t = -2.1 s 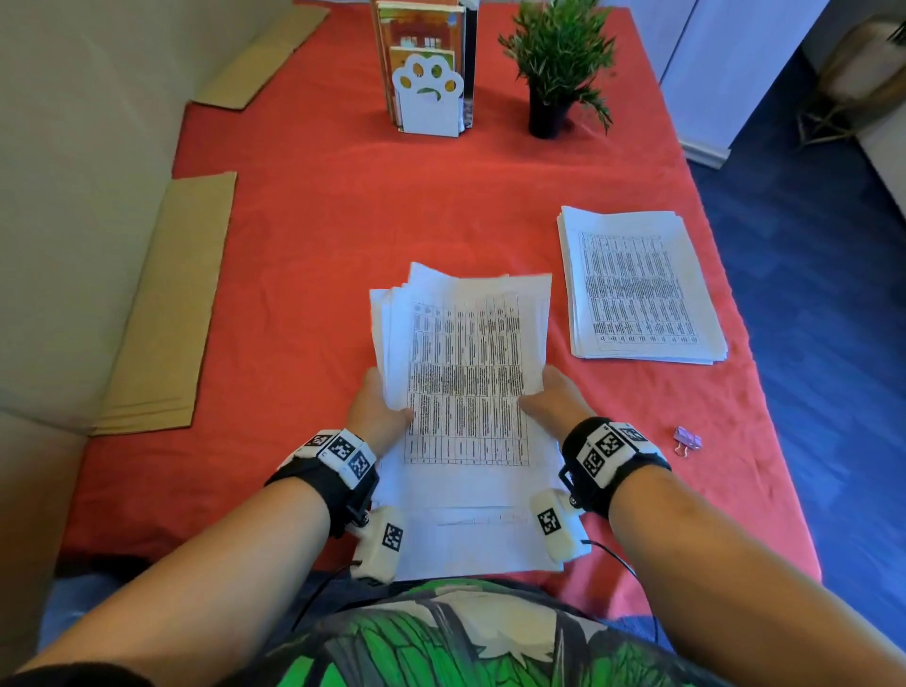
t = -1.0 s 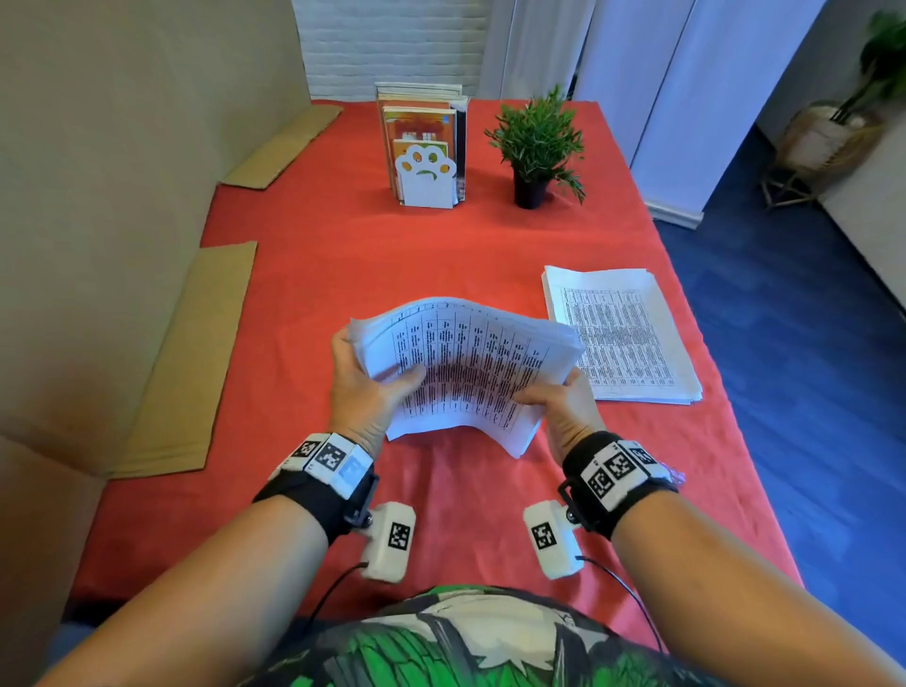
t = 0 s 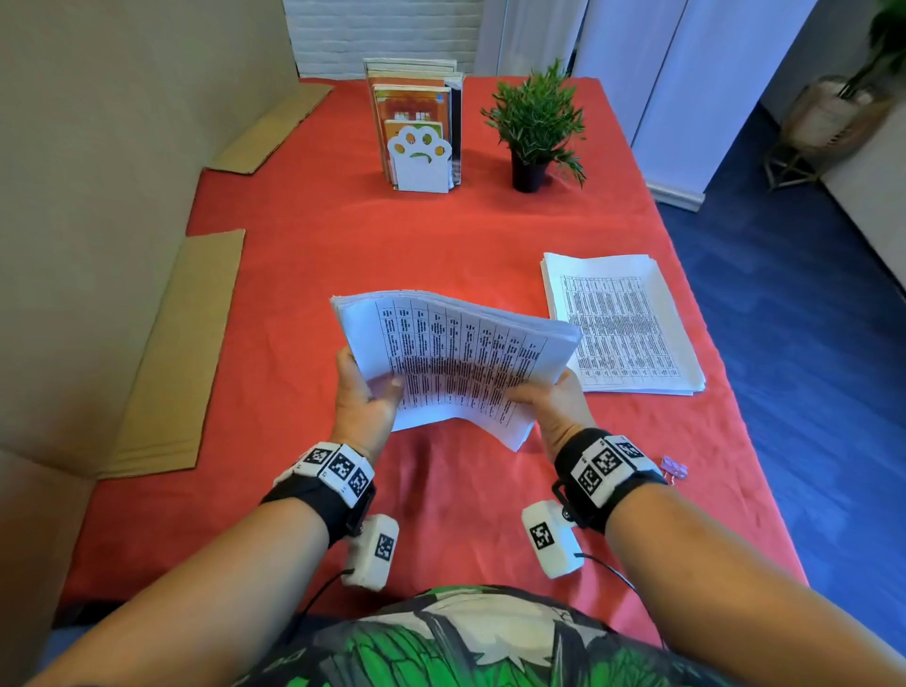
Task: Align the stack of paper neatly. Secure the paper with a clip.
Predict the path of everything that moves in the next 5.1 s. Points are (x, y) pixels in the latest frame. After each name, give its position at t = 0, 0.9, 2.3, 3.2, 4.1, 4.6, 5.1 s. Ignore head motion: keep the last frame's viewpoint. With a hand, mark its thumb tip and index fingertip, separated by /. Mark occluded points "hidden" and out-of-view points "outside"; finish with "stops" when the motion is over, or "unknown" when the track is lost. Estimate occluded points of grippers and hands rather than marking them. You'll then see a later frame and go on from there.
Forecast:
stack of printed paper: (456, 363) (449, 342) (470, 412) (470, 381) (480, 357) (462, 360) (454, 352)
stack of printed paper: (620, 324) (620, 324) (602, 297) (473, 369) (480, 357) (462, 359) (455, 349)
left hand: (399, 378)/(375, 347) (392, 387)/(387, 353) (418, 425)/(410, 410) (405, 394)/(409, 370) (439, 367)/(419, 332) (428, 350)/(415, 318) (424, 340)/(419, 319)
right hand: (503, 399)/(507, 370) (518, 366)/(526, 359) (658, 326)/(666, 320) (527, 375)/(548, 349) (541, 383)/(549, 334) (545, 321)/(513, 266) (496, 329)/(481, 258)

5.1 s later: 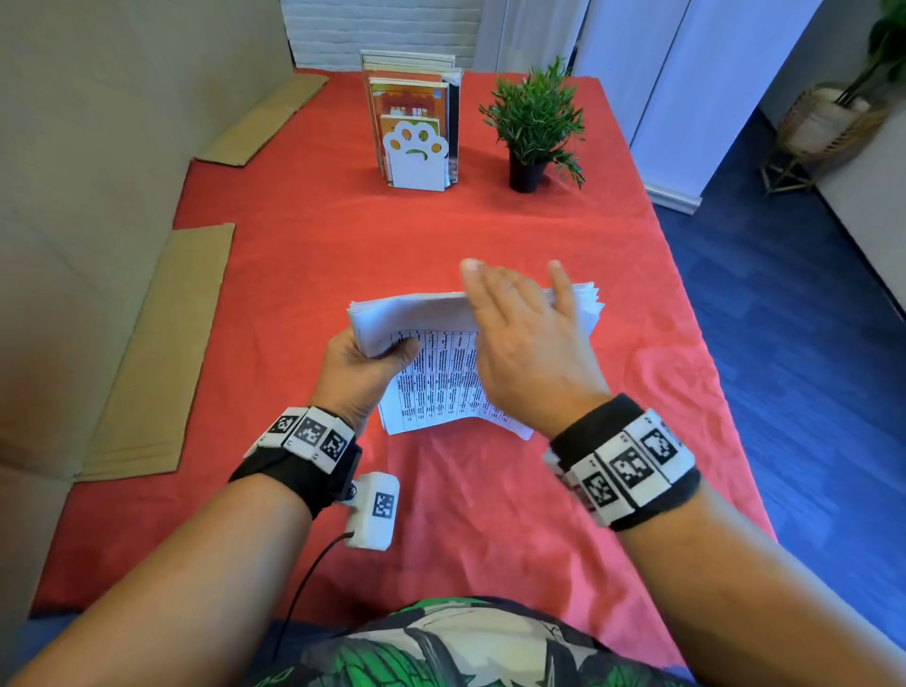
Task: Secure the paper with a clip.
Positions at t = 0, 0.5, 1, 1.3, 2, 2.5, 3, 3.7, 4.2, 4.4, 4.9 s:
stack of printed paper: (446, 360) (479, 348) (482, 380) (462, 459) (453, 462) (445, 465) (442, 478) (446, 481) stops
stack of printed paper: (446, 360) (479, 348) (482, 380) (462, 459) (453, 462) (445, 465) (442, 478) (446, 481) stops
purple binder clip: hidden hidden hidden hidden (521, 442) (460, 442) (462, 442) (459, 404) (436, 373) stops
left hand: (415, 346)/(411, 325) (429, 330)/(422, 310) (427, 348)/(421, 333) (409, 424)/(398, 436) (406, 433)/(378, 431) (408, 432)/(393, 427) (386, 387)/(380, 353) (412, 390)/(416, 385) stops
right hand: (490, 338)/(475, 264) (552, 331)/(555, 303) (554, 367)/(564, 366) (648, 475)/(644, 441) (535, 435)/(517, 432) (459, 433)/(469, 443) (466, 432)/(455, 433) (463, 397)/(455, 394) (453, 372)/(433, 373) (452, 368)/(437, 373) (441, 378)/(440, 370)

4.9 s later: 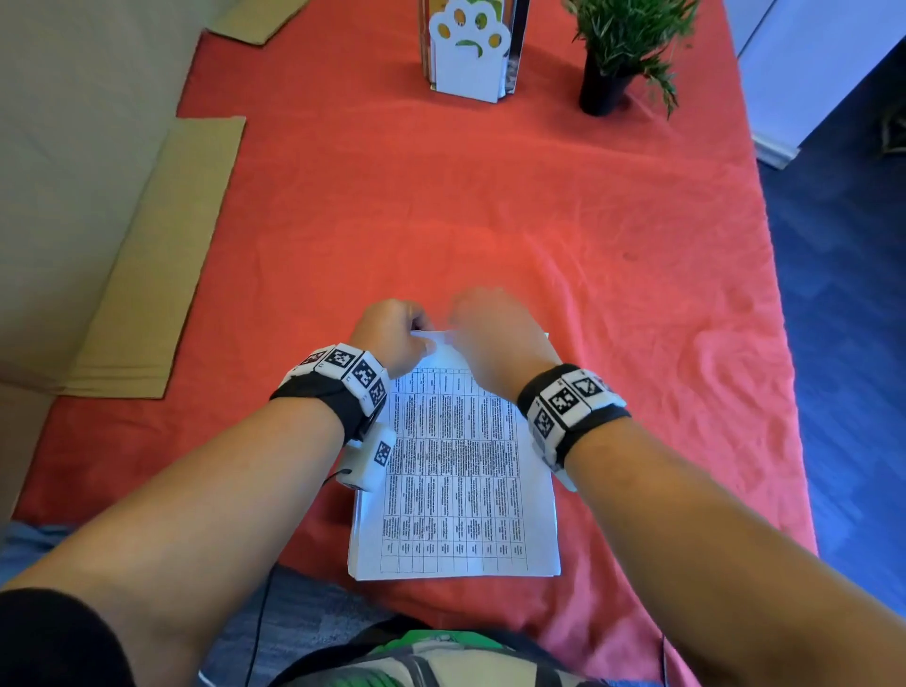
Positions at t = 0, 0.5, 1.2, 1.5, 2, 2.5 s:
stack of printed paper: (453, 458) (464, 457) (446, 382) (436, 349) (591, 245) (604, 218)
stack of printed paper: (453, 458) (464, 457) (446, 382) (436, 349) (591, 245) (604, 218)
purple binder clip: (463, 335) (471, 336) (396, 269) (372, 237) (605, 156) (612, 147)
left hand: (429, 345)/(433, 342) (445, 349)/(439, 348) (367, 293)/(368, 285) (349, 258)/(349, 249) (392, 409)/(363, 329) (391, 408)/(365, 326)
right hand: (461, 339)/(461, 328) (471, 340)/(472, 326) (527, 381)/(528, 378) (538, 403)/(534, 395) (650, 325)/(644, 321) (660, 291)/(659, 288)

